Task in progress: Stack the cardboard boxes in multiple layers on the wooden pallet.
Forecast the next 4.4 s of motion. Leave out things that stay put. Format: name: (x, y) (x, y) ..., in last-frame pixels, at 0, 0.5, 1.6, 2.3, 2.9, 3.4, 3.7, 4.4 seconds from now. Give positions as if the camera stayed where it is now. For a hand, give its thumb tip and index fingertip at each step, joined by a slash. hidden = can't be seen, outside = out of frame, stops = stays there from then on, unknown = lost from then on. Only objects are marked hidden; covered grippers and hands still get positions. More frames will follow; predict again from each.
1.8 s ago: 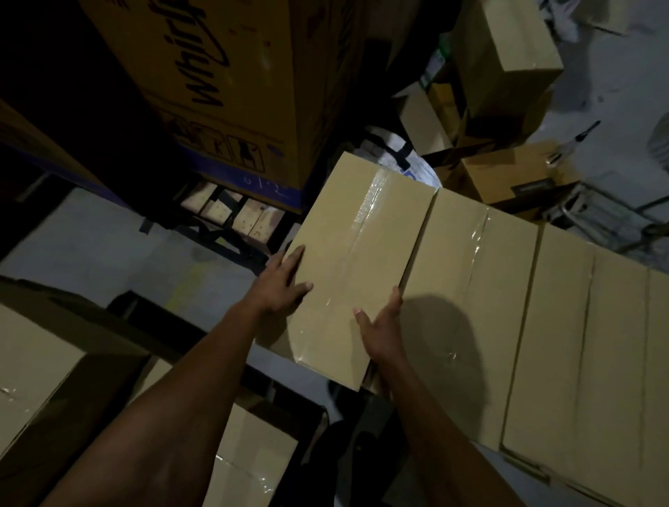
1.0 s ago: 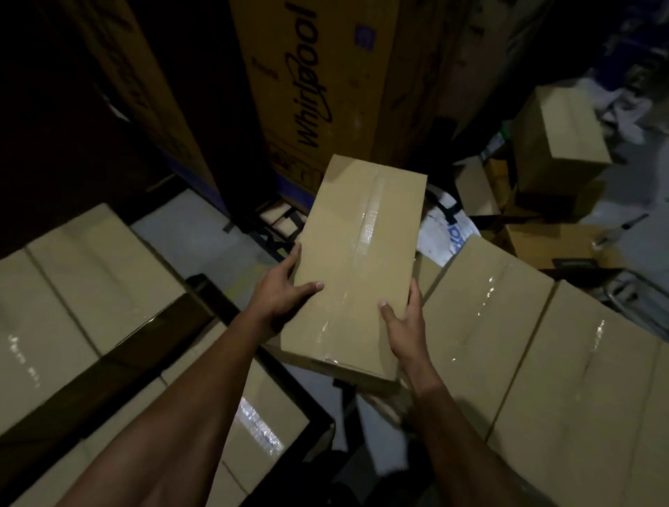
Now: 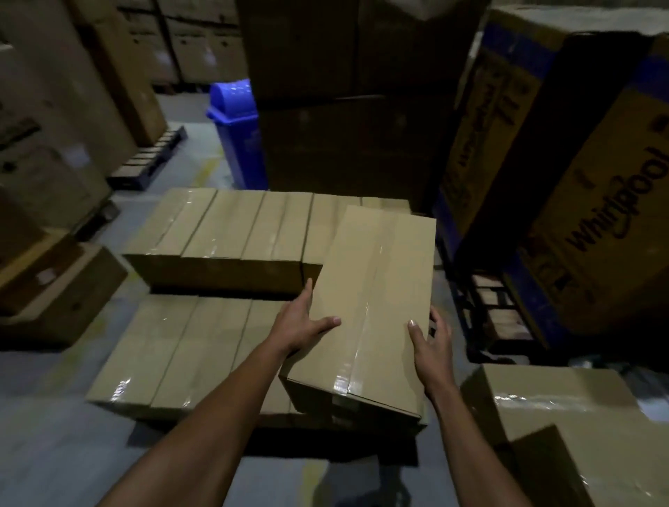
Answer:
taped brown cardboard box: (368, 303) (180, 329) (80, 298) (89, 308) (105, 309) (109, 309) (109, 309) (124, 299)
left hand: (342, 319)/(308, 278) (125, 355)/(112, 322) (31, 311)/(20, 290) (49, 325)/(51, 301) (63, 333)/(66, 307) (65, 334)/(69, 307) (65, 336)/(68, 308) (61, 318)/(68, 299)
right hand: (413, 322)/(428, 307) (212, 334)/(234, 315) (99, 294)/(117, 277) (103, 316)/(119, 298) (113, 326)/(130, 306) (118, 325)/(134, 306) (120, 326)/(134, 307) (115, 327)/(128, 312)

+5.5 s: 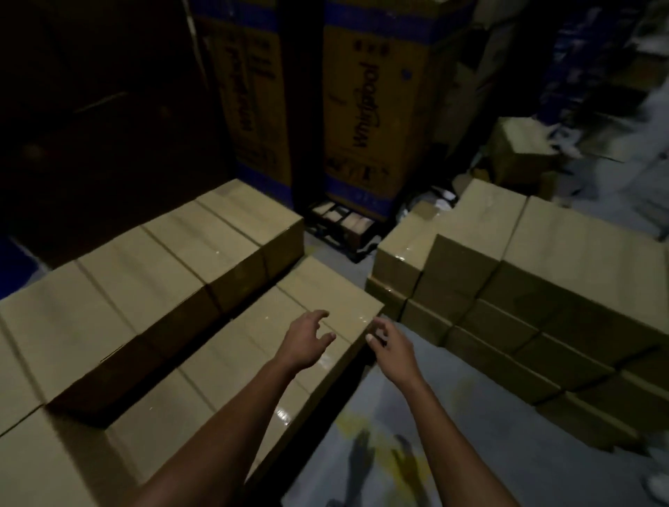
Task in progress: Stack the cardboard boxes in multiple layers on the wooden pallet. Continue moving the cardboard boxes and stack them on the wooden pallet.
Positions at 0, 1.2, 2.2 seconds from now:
left hand: (334, 334)/(327, 314) (485, 206)/(479, 200) (469, 211)/(462, 197)
right hand: (369, 337)/(373, 321) (508, 211)/(510, 209) (492, 223)/(513, 214)

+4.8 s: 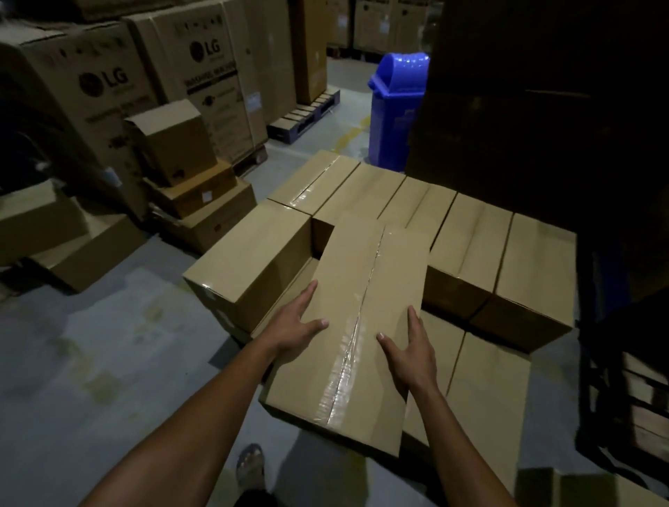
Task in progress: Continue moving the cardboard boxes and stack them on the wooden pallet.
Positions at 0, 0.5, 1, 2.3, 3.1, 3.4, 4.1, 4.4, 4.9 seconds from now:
taped brown cardboard box: (359, 324) (309, 310) (308, 300) (317, 292) (316, 283) stops
left hand: (328, 320)/(315, 278) (257, 273)/(250, 238) (264, 265)/(262, 240) (240, 310)/(251, 275) (217, 302)/(226, 286) (241, 329)/(256, 311) outside outside outside
right hand: (379, 333)/(414, 305) (297, 294)/(332, 275) (296, 283)/(323, 267) (296, 304)/(320, 302) (282, 318)/(298, 314) (288, 370)/(306, 365) outside outside outside

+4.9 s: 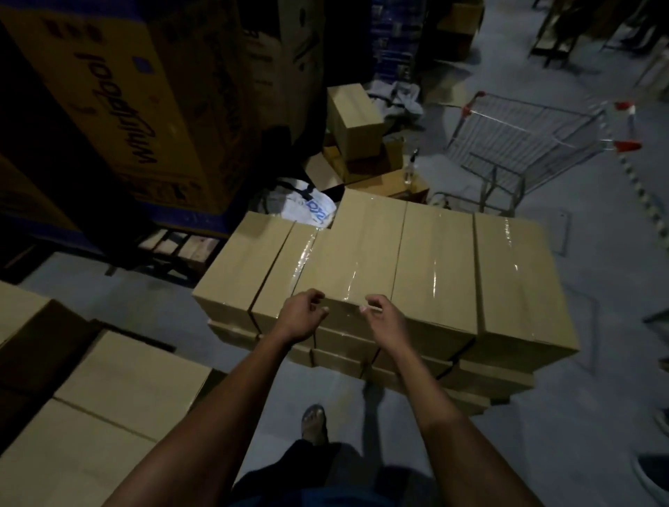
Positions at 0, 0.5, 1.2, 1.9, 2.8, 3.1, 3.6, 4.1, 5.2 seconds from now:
taped brown cardboard box: (358, 248) (358, 248) (358, 243) (313, 241) (26, 504) outside outside outside outside
left hand: (327, 310)/(323, 297) (345, 250)/(338, 243) (343, 250)/(323, 235) (301, 250)/(275, 247) outside outside outside outside outside
right hand: (362, 309)/(365, 298) (375, 252)/(379, 250) (370, 253)/(390, 240) (338, 245)/(351, 226) (68, 467)/(56, 407) outside outside outside outside

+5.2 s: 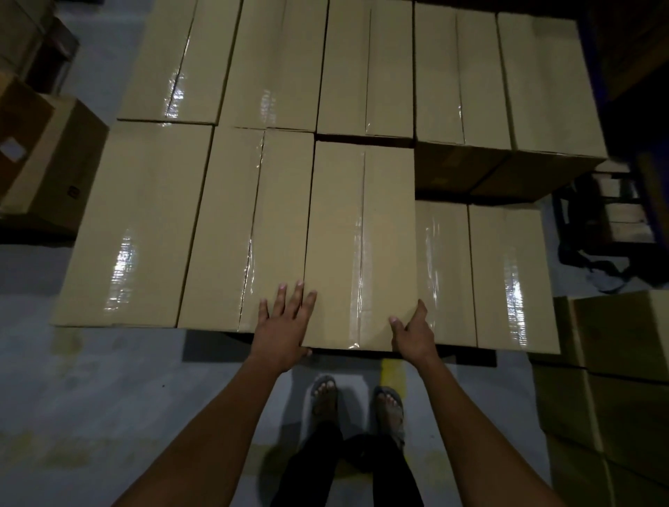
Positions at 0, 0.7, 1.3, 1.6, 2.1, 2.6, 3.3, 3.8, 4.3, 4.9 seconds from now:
left hand: (311, 350)/(309, 288) (303, 342)/(310, 286) (364, 315)/(352, 270) (506, 342)/(481, 290) outside outside outside outside outside outside
right hand: (392, 317)/(421, 302) (395, 313)/(421, 293) (446, 320)/(456, 292) (568, 381)/(583, 350) outside outside outside outside outside outside

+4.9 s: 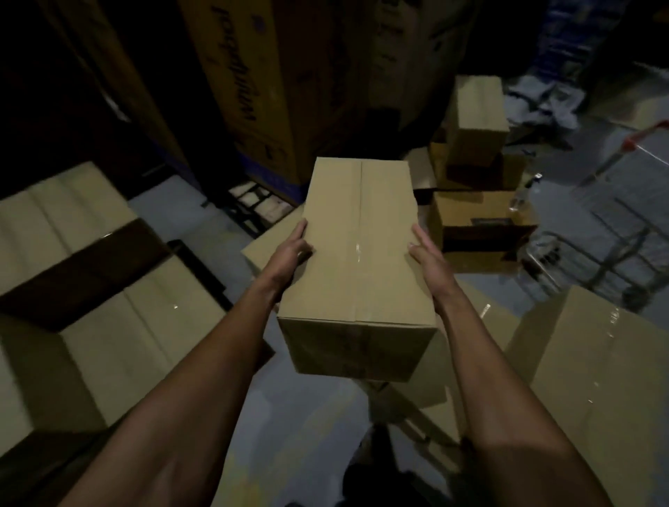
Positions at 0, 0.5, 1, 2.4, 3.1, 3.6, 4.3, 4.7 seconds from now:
taped brown cardboard box: (359, 238) (109, 301) outside (19, 334) (22, 336) (22, 334) (2, 336) (2, 336)
left hand: (306, 250)/(304, 225) (41, 347)/(8, 314) outside (8, 357)/outside (42, 428)/(14, 388) (31, 432)/(10, 393) (7, 399)/outside (41, 310)/(37, 292)
right hand: (406, 245)/(410, 226) (157, 301)/(162, 262) (46, 317)/(41, 284) (63, 324)/(57, 302) (87, 363)/(86, 329) (89, 355)/(81, 327) (92, 355)/(95, 338) (103, 309)/(116, 292)

